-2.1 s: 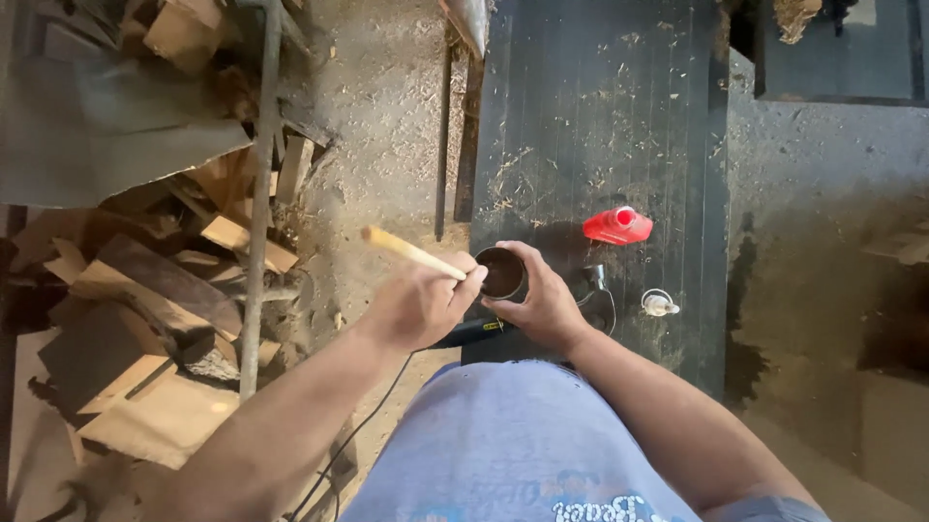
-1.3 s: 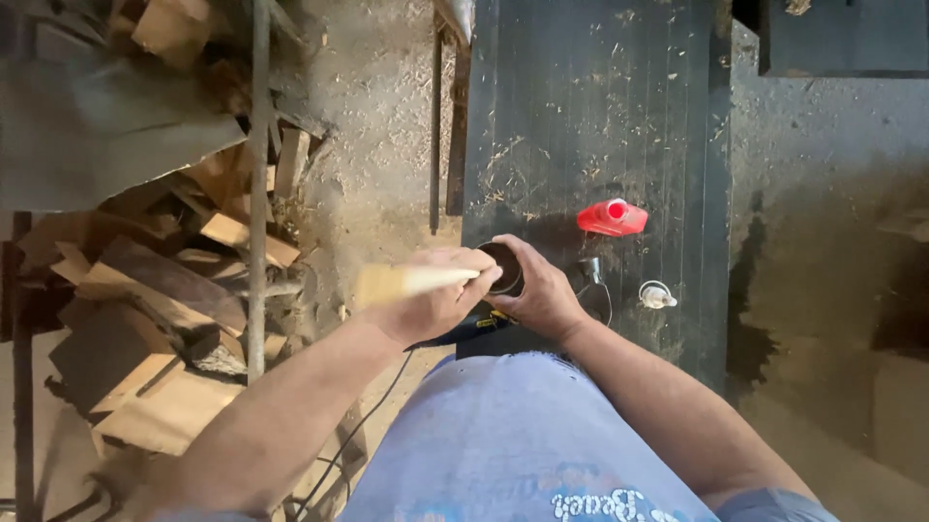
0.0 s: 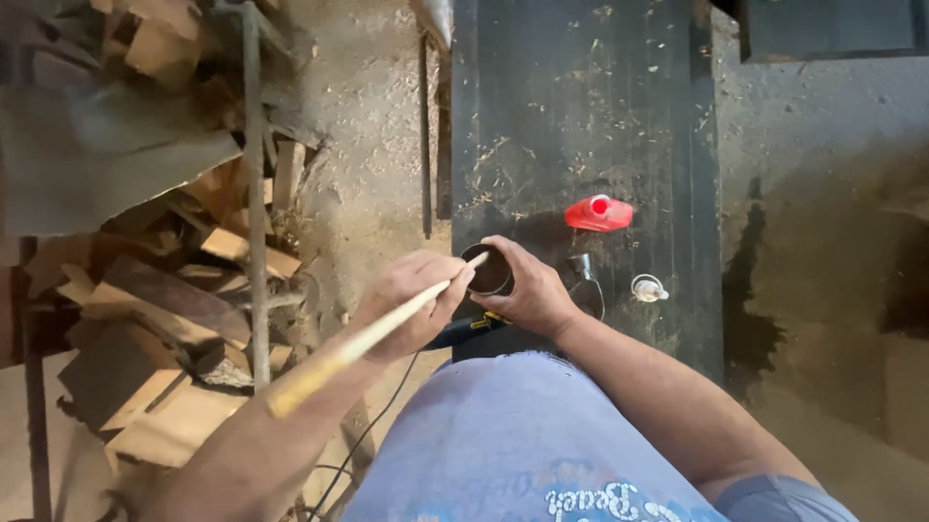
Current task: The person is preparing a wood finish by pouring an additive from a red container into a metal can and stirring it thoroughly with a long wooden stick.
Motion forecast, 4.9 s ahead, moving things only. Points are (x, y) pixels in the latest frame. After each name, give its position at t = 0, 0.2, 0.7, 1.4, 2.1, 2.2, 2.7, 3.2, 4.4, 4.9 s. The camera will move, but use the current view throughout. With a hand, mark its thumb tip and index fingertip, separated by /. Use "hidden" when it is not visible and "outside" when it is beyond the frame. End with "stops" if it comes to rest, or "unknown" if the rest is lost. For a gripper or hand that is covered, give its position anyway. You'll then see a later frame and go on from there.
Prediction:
long wooden stick: (389, 322) (432, 306) (398, 304) (400, 304) (405, 308) (427, 300) (401, 292) (418, 316) (273, 302) (317, 298)
left hand: (471, 276)/(466, 287) (468, 277)/(463, 285) (476, 274)/(467, 294) (468, 267)/(470, 286) (467, 267)/(458, 286) (469, 275)/(461, 285) (478, 277)/(469, 297) (463, 276)/(455, 291) (390, 283)/(401, 304) (421, 280)/(425, 294)

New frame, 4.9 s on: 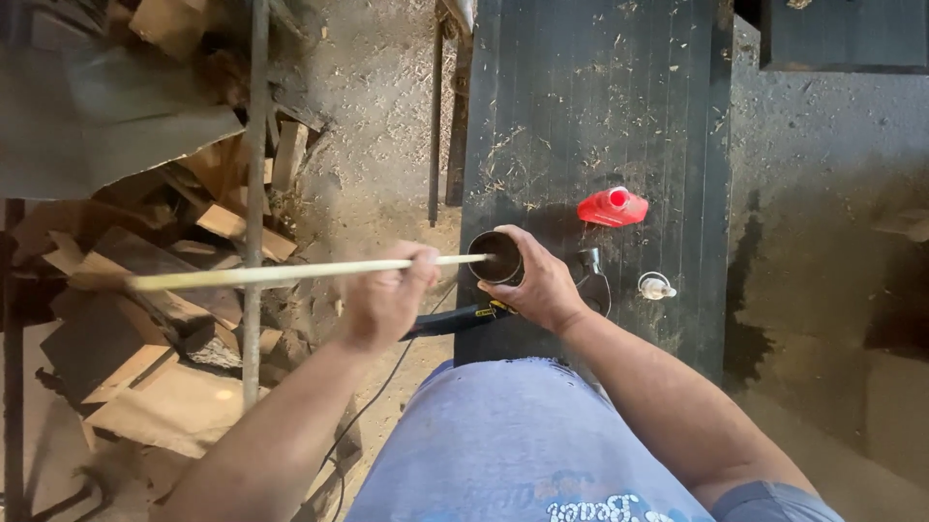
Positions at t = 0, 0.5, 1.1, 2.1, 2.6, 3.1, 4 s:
long wooden stick: (331, 268) (383, 290) (416, 272) (412, 247) (426, 264) (426, 238) (415, 258)
left hand: (437, 257)/(440, 272) (469, 269)/(475, 282) (481, 247)/(476, 263) (489, 248)/(479, 270) (481, 249)/(467, 267) (486, 257)/(469, 281) (490, 259)/(476, 281)

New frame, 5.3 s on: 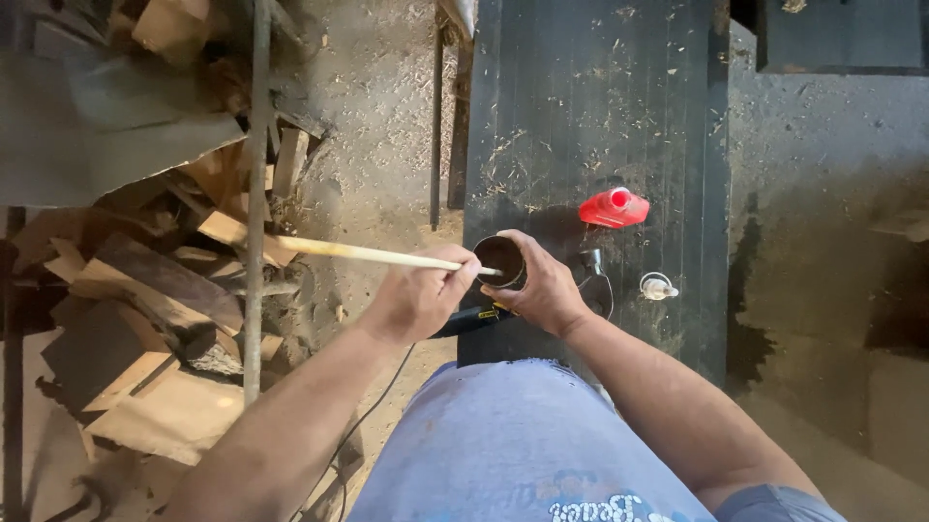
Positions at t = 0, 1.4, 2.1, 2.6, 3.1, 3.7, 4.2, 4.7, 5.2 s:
long wooden stick: (392, 258) (243, 274) (334, 358) (305, 314) (377, 286) (438, 316) (450, 297) (452, 262) (438, 250)
small open metal can: (499, 262) (492, 271) (495, 270) (478, 285) (494, 266) (507, 260) stops
left hand: (475, 260)/(480, 272) (335, 258)/(363, 269) (402, 324)/(417, 321) (431, 295)/(433, 311) (461, 263)/(456, 281) (497, 265)/(495, 270) (497, 256)/(492, 266) (496, 245)/(484, 262) (493, 253)/(479, 275)
right hand: (482, 294)/(499, 231) (474, 303)/(498, 230) (476, 306)/(501, 229) (467, 322)/(476, 247) (483, 302)/(493, 232) (491, 287)/(503, 226) stops

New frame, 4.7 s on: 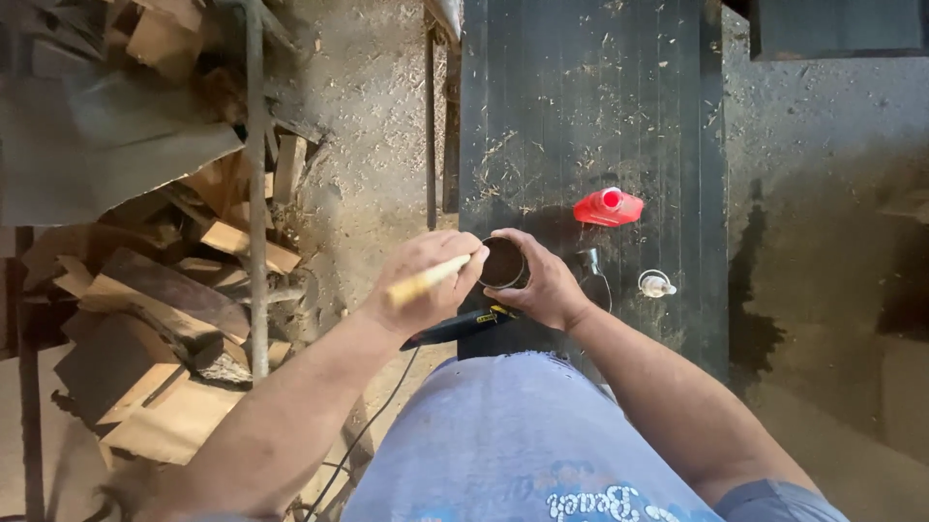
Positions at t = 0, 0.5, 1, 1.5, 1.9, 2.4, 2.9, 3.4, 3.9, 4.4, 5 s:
long wooden stick: (441, 271) (426, 260) (429, 253) (461, 260) (453, 243) (455, 239) (438, 228) (476, 291) (460, 234) (453, 238) (488, 249)

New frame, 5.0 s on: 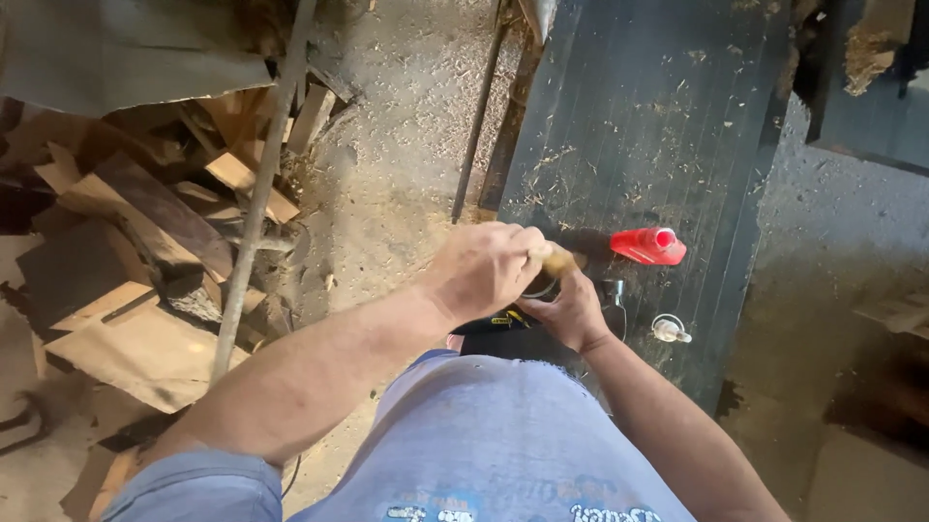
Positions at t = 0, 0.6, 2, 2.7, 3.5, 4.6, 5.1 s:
long wooden stick: (549, 257) (572, 252) (509, 275) (521, 462) outside outside (410, 351)
small open metal can: (539, 278) (538, 279) (535, 276) (528, 294) (581, 327) (559, 355) (424, 421)
left hand: (539, 252)/(522, 263) (541, 259)/(533, 266) (542, 267)/(521, 280) (583, 373)/(565, 377) (712, 429)/(658, 424) (720, 455)/(678, 453) (475, 460)/(394, 497)
right hand: (513, 300)/(542, 243) (512, 301)/(538, 251) (511, 303)/(534, 242) (502, 344)/(539, 253) (564, 378)/(588, 277) (541, 409)/(565, 307) (420, 469)/(402, 376)

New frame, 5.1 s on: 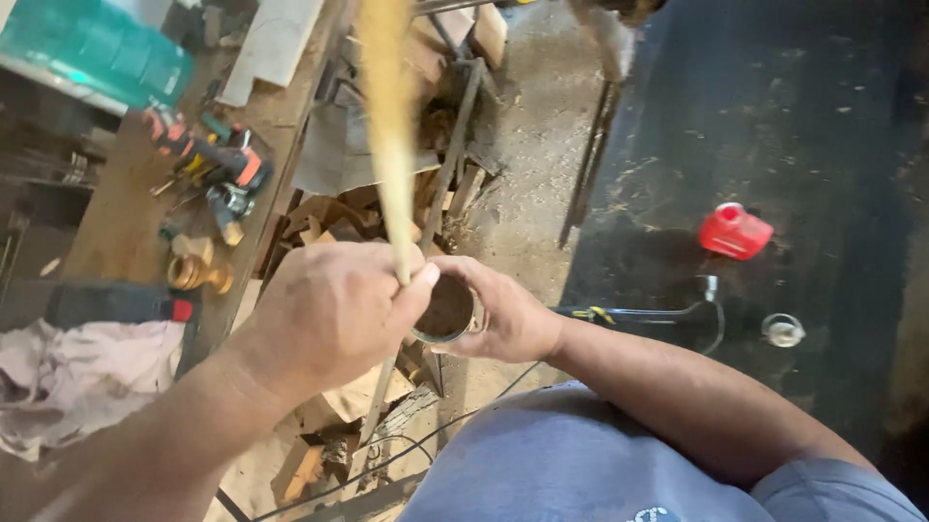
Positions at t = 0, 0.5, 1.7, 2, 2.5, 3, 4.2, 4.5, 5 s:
long wooden stick: (396, 196) (85, 338) (178, 164) (294, 132) (397, 165) (415, 166) (543, 161) (454, 195) (484, 145)
small open metal can: (444, 307) (322, 355) (306, 328) (343, 312) (434, 300) (214, 344) (511, 329) (492, 329) (454, 328)
left hand: (434, 274)/(394, 305) (193, 348)/(193, 384) (242, 234)/(243, 272) (298, 214)/(303, 246) (352, 195)/(372, 227) (342, 199)/(361, 230) (354, 250)/(353, 273) (370, 252)/(363, 283) (429, 234)/(424, 249)
right hand: (441, 347)/(428, 267) (329, 397)/(306, 315) (317, 362)/(297, 301) (332, 363)/(306, 295) (439, 288)/(405, 276) (75, 361)/(14, 487) (439, 303)/(479, 311) (456, 322)/(493, 317) (465, 350)/(467, 318)

